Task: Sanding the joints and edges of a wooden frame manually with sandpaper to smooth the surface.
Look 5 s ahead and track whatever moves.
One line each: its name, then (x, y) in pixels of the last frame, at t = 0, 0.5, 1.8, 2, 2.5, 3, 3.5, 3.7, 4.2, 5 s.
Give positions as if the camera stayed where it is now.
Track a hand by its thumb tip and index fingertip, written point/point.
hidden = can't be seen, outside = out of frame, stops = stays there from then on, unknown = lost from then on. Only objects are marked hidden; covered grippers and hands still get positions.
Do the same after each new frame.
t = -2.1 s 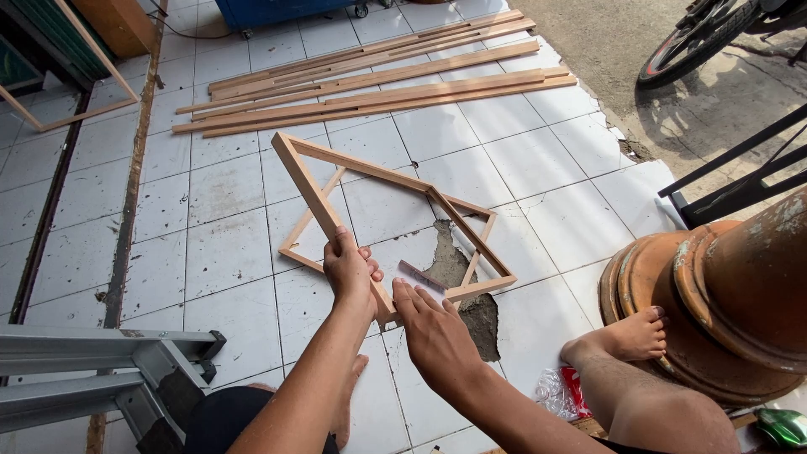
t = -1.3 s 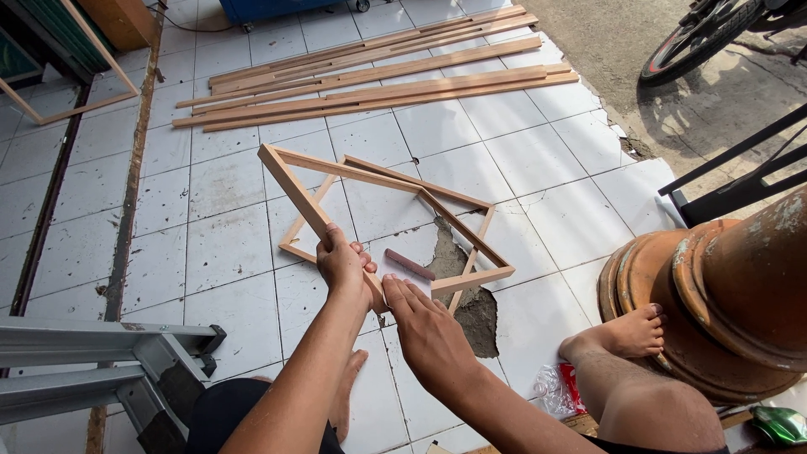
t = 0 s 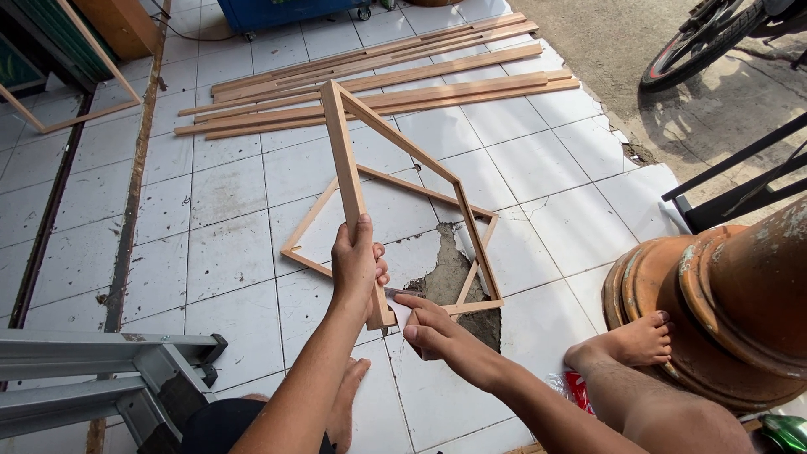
rectangular wooden frame: (403, 217) (403, 223) (393, 199) (390, 205) (376, 245) (381, 249) (388, 234) stops
piece of sandpaper: (406, 315) (422, 295) (467, 242) (461, 251) (433, 324) (414, 343) (396, 343) (399, 340) (394, 326) (409, 316)
left hand: (363, 215)/(369, 234) (354, 215)/(367, 231) (386, 204)/(403, 210) (381, 213)/(395, 221) (327, 258)/(361, 273) (315, 254)/(351, 281) (342, 244)/(361, 256) (332, 240)/(352, 254) stops
right hand: (405, 328)/(421, 346) (406, 305)/(423, 297) (466, 250)/(458, 227) (462, 260)/(453, 237) (434, 326)/(418, 297) (410, 354)/(401, 311) (418, 355)/(383, 320) (419, 350)/(393, 304) (406, 350)/(382, 313) (422, 340)/(403, 322)

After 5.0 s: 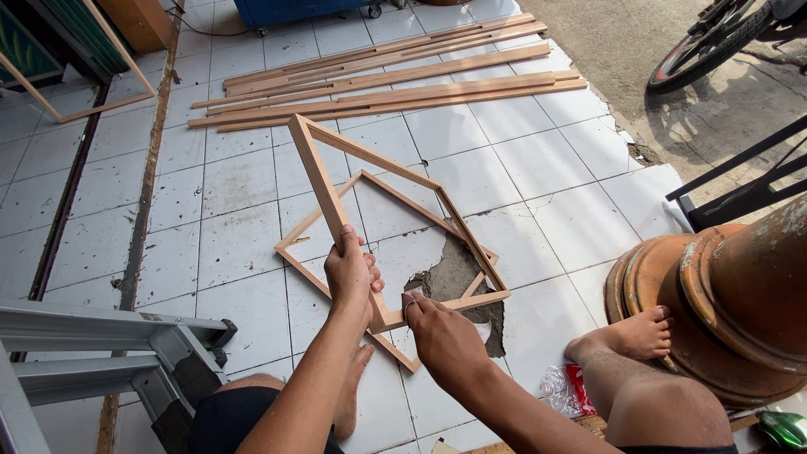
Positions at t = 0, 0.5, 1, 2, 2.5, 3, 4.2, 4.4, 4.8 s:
rectangular wooden frame: (397, 227) (402, 220) (386, 225) (380, 230) (380, 231) (374, 225) (384, 217) stops
piece of sandpaper: (415, 300) (418, 300) (399, 299) (453, 296) (465, 317) (460, 332) (509, 282) (465, 274) (456, 285)
left hand: (344, 226)/(363, 245) (355, 215)/(370, 238) (336, 218)/(349, 235) (332, 226)/(342, 245) (329, 227)/(341, 243) (321, 219)/(333, 237) (348, 205)/(358, 224) (356, 206)/(366, 223) (341, 214)/(355, 230)
right hand: (427, 323)/(409, 306) (430, 314)/(429, 323) (411, 341)/(385, 302) (460, 321)/(450, 302) (426, 319)/(407, 296) (474, 337)/(476, 329) (501, 269)/(519, 250) (464, 292)/(459, 267) (460, 308)/(452, 281)

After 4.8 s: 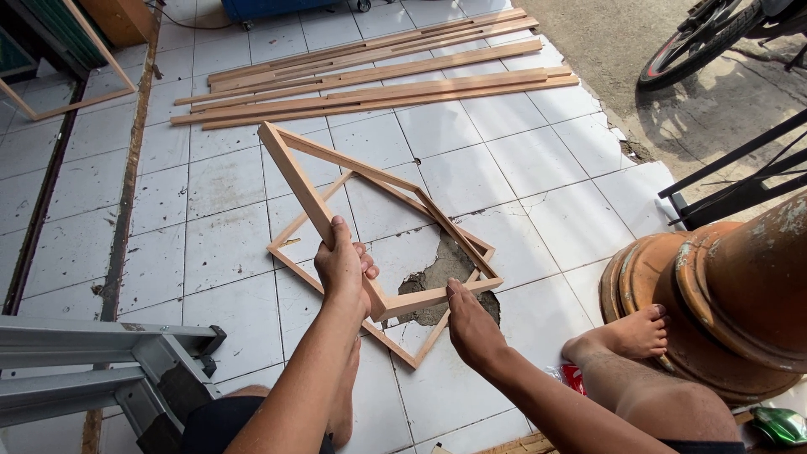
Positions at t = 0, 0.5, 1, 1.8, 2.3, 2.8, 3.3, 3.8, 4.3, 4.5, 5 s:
rectangular wooden frame: (382, 224) (365, 226) (366, 230) (366, 233) (371, 231) (377, 232) stops
piece of sandpaper: (454, 288) (385, 299) (389, 304) (380, 307) (430, 308) (452, 307) (454, 321) (455, 331) (474, 332) (468, 323) (464, 332)
left hand: (336, 217)/(350, 234) (319, 216)/(333, 231) (321, 222)/(333, 241) (319, 225)/(334, 245) (318, 228)/(333, 243) (326, 231)/(337, 249) (330, 226)/(341, 243) (335, 229)/(347, 248) stops
right hand: (459, 311)/(450, 284) (400, 334)/(375, 286) (400, 325)/(378, 284) (407, 337)/(368, 292) (427, 321)/(405, 287) (446, 322)/(428, 287) (427, 323)/(408, 287) (406, 336)/(383, 294) (410, 333)/(388, 300) (413, 322)/(392, 286) (399, 332)/(380, 296)

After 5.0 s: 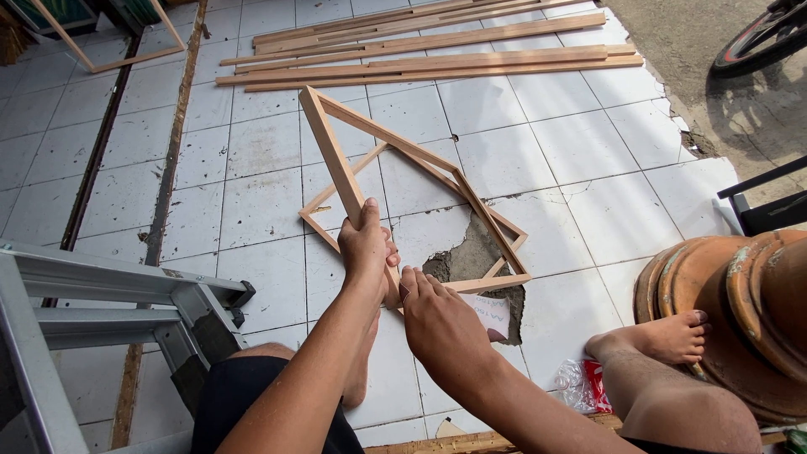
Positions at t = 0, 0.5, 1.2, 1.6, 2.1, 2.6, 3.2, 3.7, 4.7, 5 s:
rectangular wooden frame: (412, 206) (410, 207) (413, 204) (413, 204) (415, 202) (416, 203) (401, 190) (389, 196) (386, 202) (389, 203)
piece of sandpaper: (488, 314) (490, 309) (474, 281) (481, 282) (506, 319) (507, 310) (458, 265) (437, 265) (430, 269) (476, 291)
left hand: (368, 200)/(374, 218) (364, 203)/(370, 220) (367, 202)/(372, 218) (366, 196)/(373, 213) (363, 193)/(372, 214) (362, 196)/(373, 215) (356, 170)/(365, 189) (353, 176)/(355, 187) (350, 180)/(352, 192) (351, 181)/(351, 195)
right hand: (422, 306)/(406, 269) (437, 303)/(416, 263) (477, 303)/(468, 274) (484, 307)/(476, 279) (462, 309)/(450, 275) (471, 310)/(449, 274) (470, 294)/(453, 261) (445, 292)/(431, 258) (445, 308)/(424, 263) (482, 317)/(472, 285)

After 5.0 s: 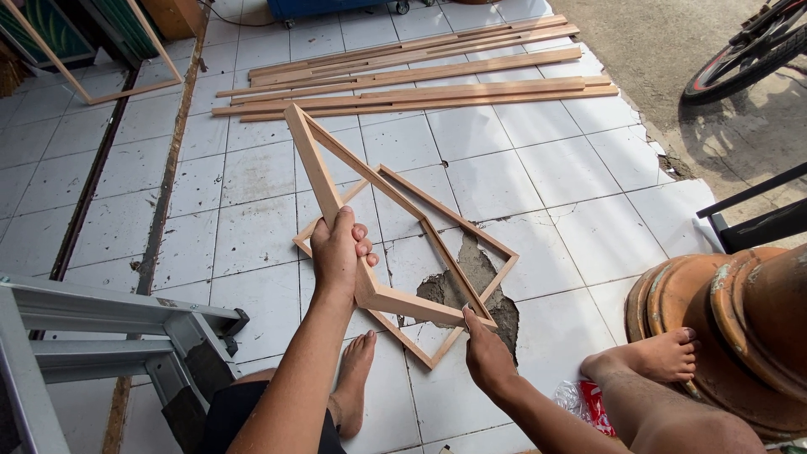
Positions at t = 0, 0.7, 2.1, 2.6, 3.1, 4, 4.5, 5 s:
rectangular wooden frame: (385, 230) (395, 219) (393, 223) (401, 220) (400, 220) (394, 207) (380, 210) (372, 209)
piece of sandpaper: (470, 314) (412, 294) (435, 310) (433, 304) (427, 295) (431, 281) (402, 268) (450, 292)
left hand: (347, 210)/(348, 223) (370, 211)/(361, 211) (363, 210)/(356, 213) (371, 212)/(364, 214) (375, 211)/(368, 212) (372, 201)/(359, 203) (342, 199)/(334, 206) (336, 204)/(330, 204)
right hand: (477, 339)/(466, 308) (434, 320)/(407, 291) (431, 338)/(411, 292) (438, 328)/(420, 293) (429, 331)/(412, 285) (442, 315)/(424, 279) (398, 291)/(379, 261) (444, 308)/(437, 287)

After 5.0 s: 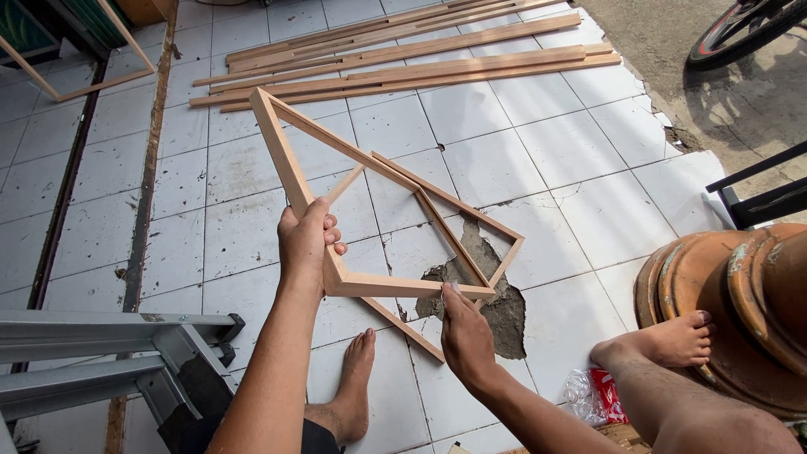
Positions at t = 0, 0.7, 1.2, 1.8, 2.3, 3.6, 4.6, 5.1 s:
rectangular wooden frame: (366, 208) (369, 205) (373, 204) (378, 204) (380, 200) (378, 198) (378, 197) (390, 198)
piece of sandpaper: (454, 289) (438, 279) (451, 279) (482, 290) (487, 293) (417, 260) (444, 260) (429, 248)
left hand: (326, 205)/(320, 205) (328, 202)/(320, 202) (326, 198)/(320, 202) (330, 199)/(325, 199) (336, 194)/(329, 198) (340, 185)/(332, 193) (347, 185)/(340, 190) (369, 187)/(359, 192)
right hand: (448, 307)/(440, 284) (436, 310)/(421, 282) (450, 303)/(437, 280) (479, 303)/(470, 282) (473, 299)/(461, 282) (411, 290)/(400, 259) (445, 282)/(438, 258) (435, 283)/(423, 246)

